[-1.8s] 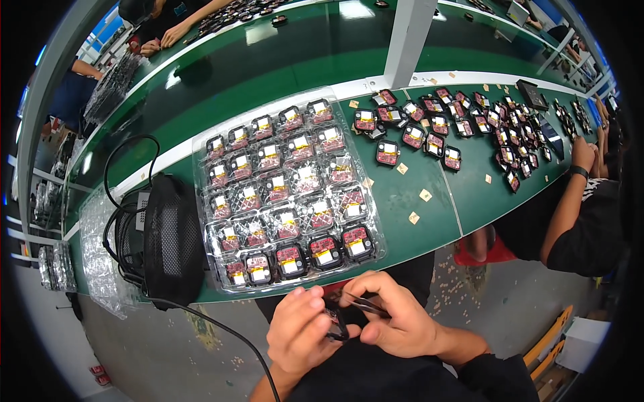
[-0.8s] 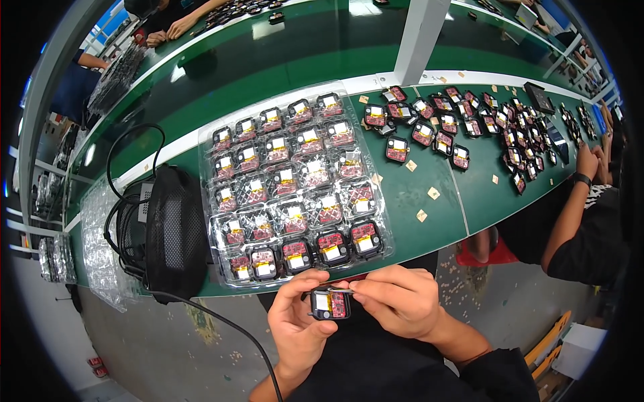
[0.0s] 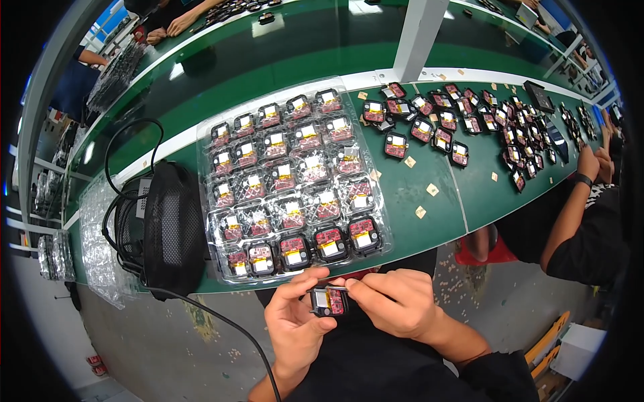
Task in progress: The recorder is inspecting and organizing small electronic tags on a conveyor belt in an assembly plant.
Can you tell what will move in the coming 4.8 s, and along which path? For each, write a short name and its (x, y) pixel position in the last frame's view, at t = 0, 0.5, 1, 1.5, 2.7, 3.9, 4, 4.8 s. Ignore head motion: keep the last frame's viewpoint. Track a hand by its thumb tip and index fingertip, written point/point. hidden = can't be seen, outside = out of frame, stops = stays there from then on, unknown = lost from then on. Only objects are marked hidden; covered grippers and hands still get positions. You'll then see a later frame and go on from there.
black electronic tag with red circuit board: (329, 301) (222, 277) (232, 262) stops
black electronic tag with red circuit board: (395, 145) (397, 145) (403, 181) (410, 182) (331, 331) (351, 331) (348, 330) (231, 260)
metal tweezers: (342, 288) (399, 177) (413, 197) (426, 203) (368, 319) (365, 306) (363, 306) (422, 184)
left hand: (334, 325)/(311, 281) (244, 281)/(216, 282) (245, 277)/(239, 268) (256, 284)/(242, 267) (321, 354)/(327, 294) (341, 348)/(342, 292) (340, 346)/(341, 291) (259, 269)/(221, 249)
right hand: (357, 294)/(355, 284) (395, 184)/(401, 158) (402, 195)/(413, 189) (411, 201)/(423, 192) (354, 338)/(361, 310) (371, 309)/(376, 302) (368, 309)/(374, 303) (420, 190)/(420, 183)

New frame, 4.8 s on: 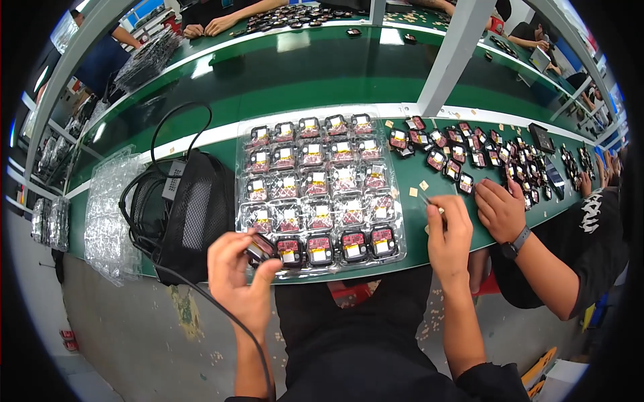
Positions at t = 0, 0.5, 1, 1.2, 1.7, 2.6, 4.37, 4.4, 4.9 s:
black electronic tag with red circuit board: (262, 247) (252, 219) (258, 217) stops
black electronic tag with red circuit board: (436, 159) (431, 172) (419, 235) (394, 274) (378, 269) (373, 274) (292, 213) stops
black electronic tag with red circuit board: (465, 183) (465, 183) (465, 183) (465, 183) (465, 183) (465, 183) (430, 244) (428, 252) (393, 276)
metal tweezers: (431, 204) (426, 191) (441, 257) (413, 298) (388, 271) (382, 273) (448, 266) (445, 273) (401, 279)
left hand: (283, 261)/(250, 238) (261, 238)/(254, 229) (294, 254)/(274, 238) (382, 311)/(367, 255) (363, 297)/(354, 255) (362, 297)/(355, 257) (325, 254)/(306, 233) (343, 263)/(319, 238) (382, 306)/(372, 258)
right hand: (429, 209)/(429, 203) (417, 195)/(430, 182) (405, 260)/(429, 238) (382, 311)/(406, 276) (390, 277)/(396, 260) (385, 280)/(389, 266) (415, 268)/(436, 244) (410, 278)/(433, 251) (395, 290)/(404, 267)

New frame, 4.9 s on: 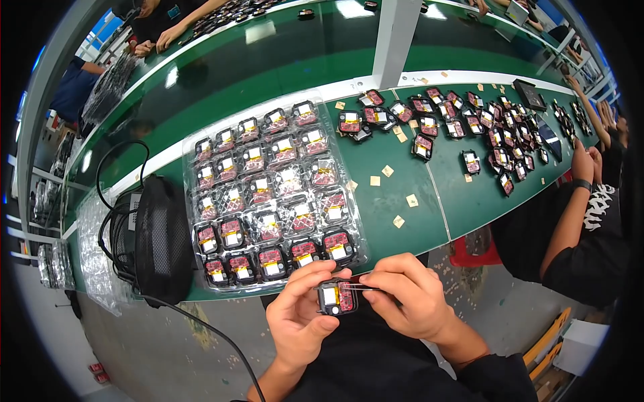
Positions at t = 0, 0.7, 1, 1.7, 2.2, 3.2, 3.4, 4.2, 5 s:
black electronic tag with red circuit board: (337, 297) (334, 297) (336, 295) (340, 290) (341, 290) (338, 287) (334, 289) (259, 226) (260, 226)
black electronic tag with red circuit board: (422, 147) (422, 147) (422, 147) (422, 147) (422, 147) (422, 147) (422, 147) (417, 178) (366, 297)
metal tweezers: (364, 287) (353, 285) (354, 284) (358, 280) (356, 279) (348, 275) (344, 277) (421, 192) (407, 318)
left hand: (336, 325)/(325, 269) (345, 322)/(325, 270) (346, 318)/(328, 270) (348, 310)/(330, 266) (334, 309)/(331, 265) (340, 308)/(324, 265) (341, 310)/(317, 268) (274, 245)/(263, 238) (323, 287)/(366, 263)
right hand: (360, 299)/(365, 276) (363, 287)/(364, 279) (366, 286)/(367, 279) (374, 284)/(371, 274) (366, 284)/(368, 274) (362, 283)/(360, 272) (360, 281)/(359, 269) (410, 192)/(424, 185) (380, 302)/(384, 285)

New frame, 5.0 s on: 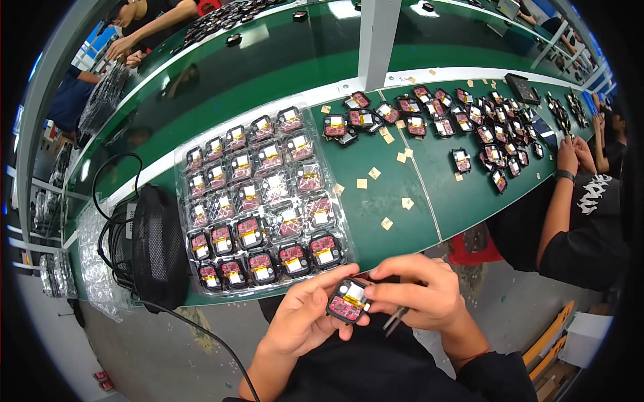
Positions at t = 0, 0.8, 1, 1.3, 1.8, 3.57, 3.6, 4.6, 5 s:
black electronic tag with red circuit board: (348, 300) (332, 296) (330, 298) (333, 299) (338, 299) hidden hidden (281, 234) (282, 233)
black electronic tag with red circuit board: (461, 160) (461, 160) (461, 160) (461, 160) (461, 160) (461, 160) (461, 160) (458, 172) (436, 193)
metal tweezers: (394, 321) (351, 284) (351, 286) (351, 286) (354, 285) (352, 289) (352, 289) (461, 193) (450, 211)
left hand: (309, 291)/(354, 267) (341, 319)/(324, 269) (340, 323)/(323, 272) (349, 321)/(324, 273) (351, 321)/(325, 274) unknown
right hand: (368, 305)/(370, 288) (365, 291)/(361, 281) (362, 291)/(362, 281) (362, 291)/(362, 280) (362, 288)/(363, 279) (362, 294)/(362, 282) (362, 295)/(362, 283) (451, 188)/(463, 177) (433, 205)/(445, 199)

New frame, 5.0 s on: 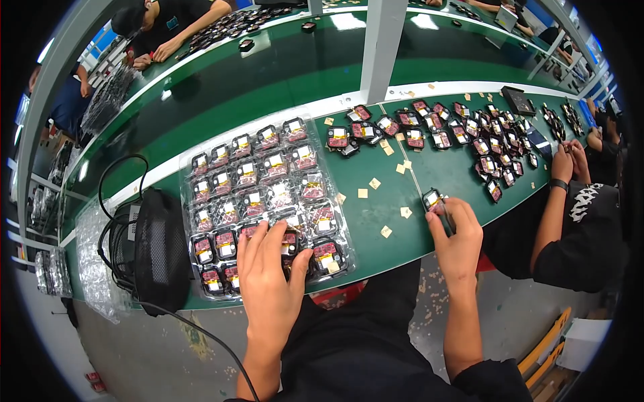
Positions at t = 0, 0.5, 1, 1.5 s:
black electronic tag with red circuit board: (434, 202) (374, 264) (335, 302) (338, 308)
metal tweezers: (447, 220) (400, 284) (357, 290) (355, 294)
left hand: (304, 251)/(288, 236) (312, 266)/(288, 238) (338, 331)/(320, 282) (345, 334)/(330, 284)
right hand: (431, 214)/(442, 208) (370, 287)/(389, 270) (362, 304)/(363, 280) (373, 297)/(363, 287)

